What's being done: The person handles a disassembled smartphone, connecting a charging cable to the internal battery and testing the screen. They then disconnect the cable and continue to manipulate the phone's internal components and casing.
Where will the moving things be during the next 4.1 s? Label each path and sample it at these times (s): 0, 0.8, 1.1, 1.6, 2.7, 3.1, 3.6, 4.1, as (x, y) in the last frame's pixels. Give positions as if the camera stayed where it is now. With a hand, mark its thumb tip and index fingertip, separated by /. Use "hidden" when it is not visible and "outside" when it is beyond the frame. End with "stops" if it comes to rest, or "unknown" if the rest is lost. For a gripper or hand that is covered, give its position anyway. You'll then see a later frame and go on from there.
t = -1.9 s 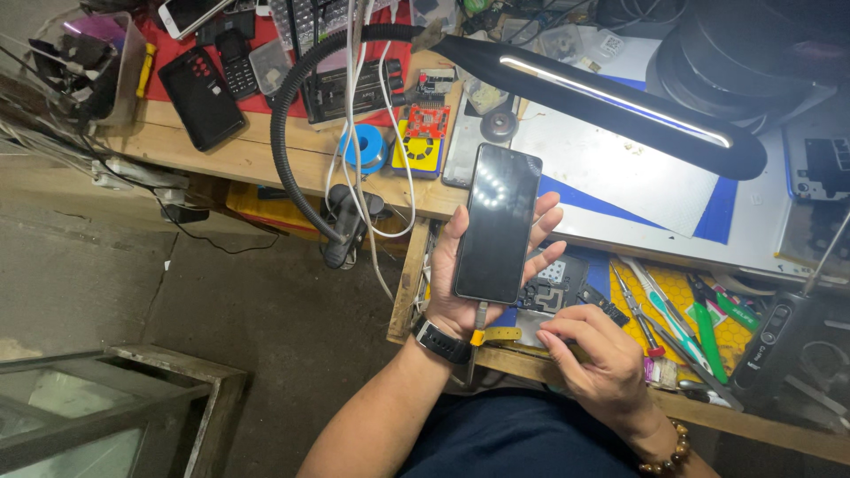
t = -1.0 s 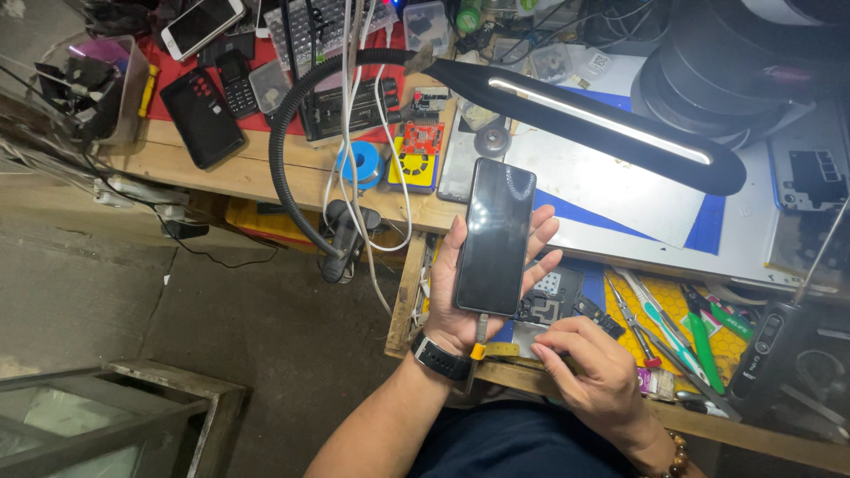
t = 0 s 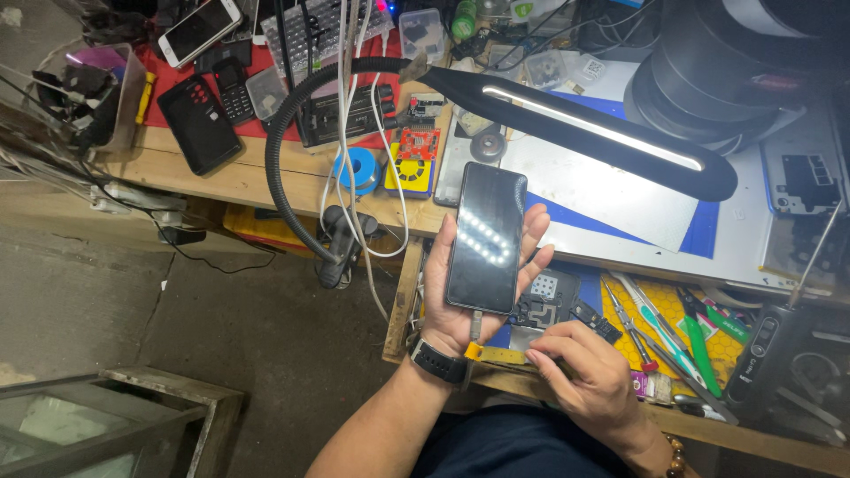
black smartphone with open back: (486, 238) (534, 255) (539, 254) (537, 271) (539, 279) stops
charging cable with yellow strap: (474, 348) (495, 372) (500, 370) (508, 367) (511, 374) stops
left hand: (446, 212)/(513, 199) (549, 264)/(534, 209) (580, 288)/(509, 206) (517, 280)/(505, 227) (515, 303)/(520, 271) (505, 300)/(519, 275) (503, 303)/(518, 276) (517, 312)/(521, 275)
right hand: (531, 355)/(536, 347) (571, 335)/(566, 302) (587, 296)/(566, 261) (565, 287)/(561, 260) (564, 293)/(562, 267) stops

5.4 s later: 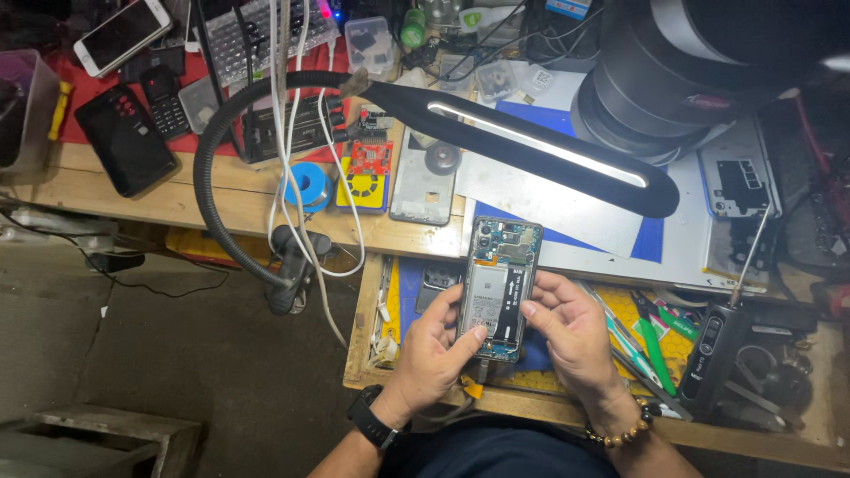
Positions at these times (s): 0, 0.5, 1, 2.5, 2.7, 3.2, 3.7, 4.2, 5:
left hand: (482, 330)/(477, 285) (482, 331)/(480, 287) (482, 330)/(479, 288) (482, 332)/(481, 290) (483, 332)/(481, 289) (483, 332)/(478, 285) (488, 337)/(479, 286) (495, 345)/(480, 294) (489, 344)/(470, 289)
right hand: (527, 306)/(519, 275) (526, 306)/(519, 279) (525, 307)/(517, 278) (526, 307)/(518, 280) (525, 307)/(519, 281) (529, 307)/(522, 279) (529, 304)/(522, 274) (526, 307)/(519, 279) (512, 343)/(508, 335)

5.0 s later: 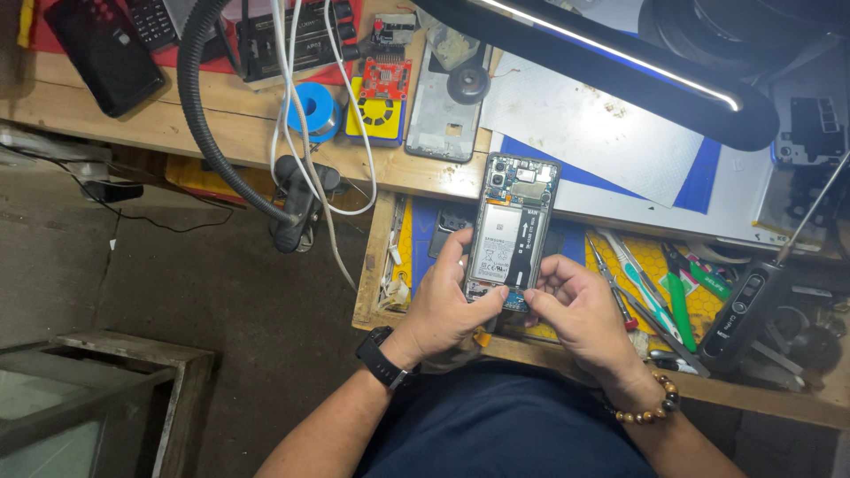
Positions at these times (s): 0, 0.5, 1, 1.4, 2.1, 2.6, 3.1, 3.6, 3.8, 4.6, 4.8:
black smartphone with open back: (511, 234) (511, 234) (507, 230) (507, 228) (505, 227) (505, 229) (504, 229) (504, 228) (510, 224) (528, 210) (532, 208)
charging cable with yellow strap: (481, 339) (479, 339) hidden hidden hidden hidden hidden hidden (472, 332) (472, 289) (479, 290)
left hand: (505, 291)/(488, 233) (509, 293)/(490, 234) (511, 288)/(483, 231) (509, 287)/(485, 231) (509, 287)/(485, 229) (507, 289)/(481, 230) (507, 288)/(481, 230) (508, 288)/(481, 226) (508, 287)/(485, 216) (527, 308)/(518, 268) (528, 304)/(522, 267)
right hand: (528, 291)/(524, 283) (525, 293)/(520, 283) (517, 291)/(513, 280) (516, 289)/(511, 280) (512, 291)/(509, 281) (512, 291)/(509, 282) (510, 290)/(508, 280) (510, 290)/(509, 281) (515, 289)/(512, 279) (529, 274)/(523, 259) (529, 273)/(523, 261)

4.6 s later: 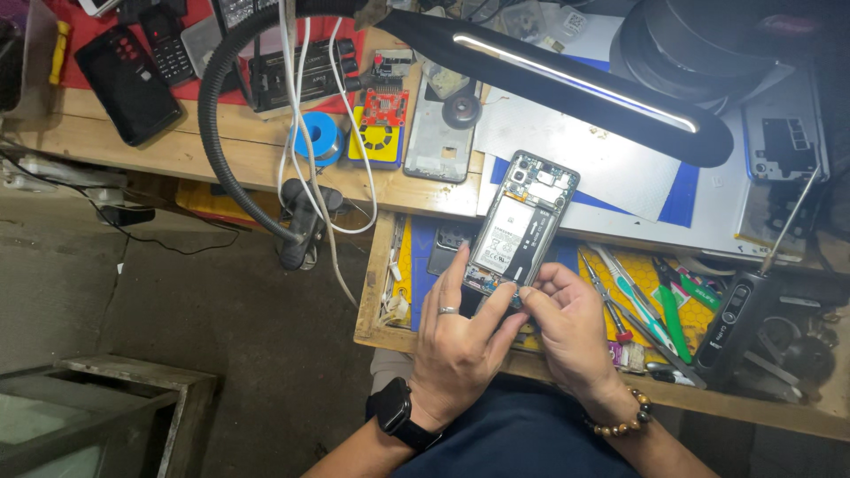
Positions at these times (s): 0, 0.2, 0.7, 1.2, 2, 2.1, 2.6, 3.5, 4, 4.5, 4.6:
black smartphone with open back: (521, 227) (524, 226) (524, 230) (519, 230) (522, 256) (521, 257) (506, 225) (514, 232) stops
charging cable with yellow strap: (469, 304) (476, 305) (471, 308) (453, 323) (419, 350) (429, 333) (438, 319) stops
left hand: (521, 321)/(511, 282) (522, 318)/(515, 281) (516, 315)/(510, 284) (495, 308)/(490, 285) (457, 306)/(464, 289) (452, 293)/(460, 286) (425, 255)/(473, 251) (431, 259)/(478, 250) (431, 259)/(478, 254) stops
right hand: (525, 289)/(518, 275) (525, 288)/(519, 276) (534, 283)/(521, 288) (551, 271)/(562, 233) (570, 246)/(559, 225) (567, 243)/(561, 213) (557, 263)/(566, 159) (552, 257)/(570, 175) (553, 253)/(575, 169) stops

